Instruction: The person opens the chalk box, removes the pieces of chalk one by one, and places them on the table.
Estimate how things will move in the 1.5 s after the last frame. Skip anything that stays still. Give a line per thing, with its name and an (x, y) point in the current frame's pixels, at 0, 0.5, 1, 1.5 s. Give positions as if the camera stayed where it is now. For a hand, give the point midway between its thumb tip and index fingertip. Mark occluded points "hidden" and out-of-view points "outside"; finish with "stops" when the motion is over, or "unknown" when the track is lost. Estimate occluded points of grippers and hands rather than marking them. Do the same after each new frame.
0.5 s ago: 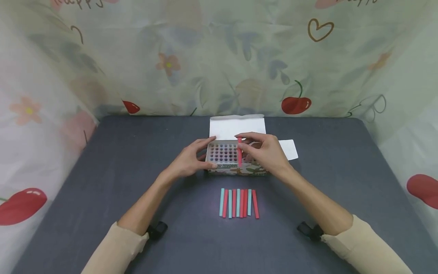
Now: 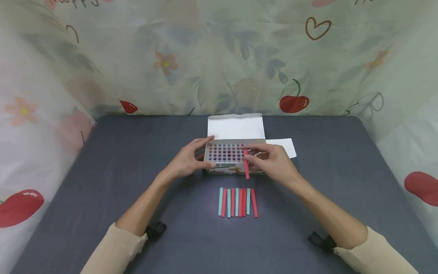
red chalk stick: (246, 164) (255, 177) (260, 190) (259, 197)
right hand: (243, 154) (250, 166) (256, 179) (256, 185)

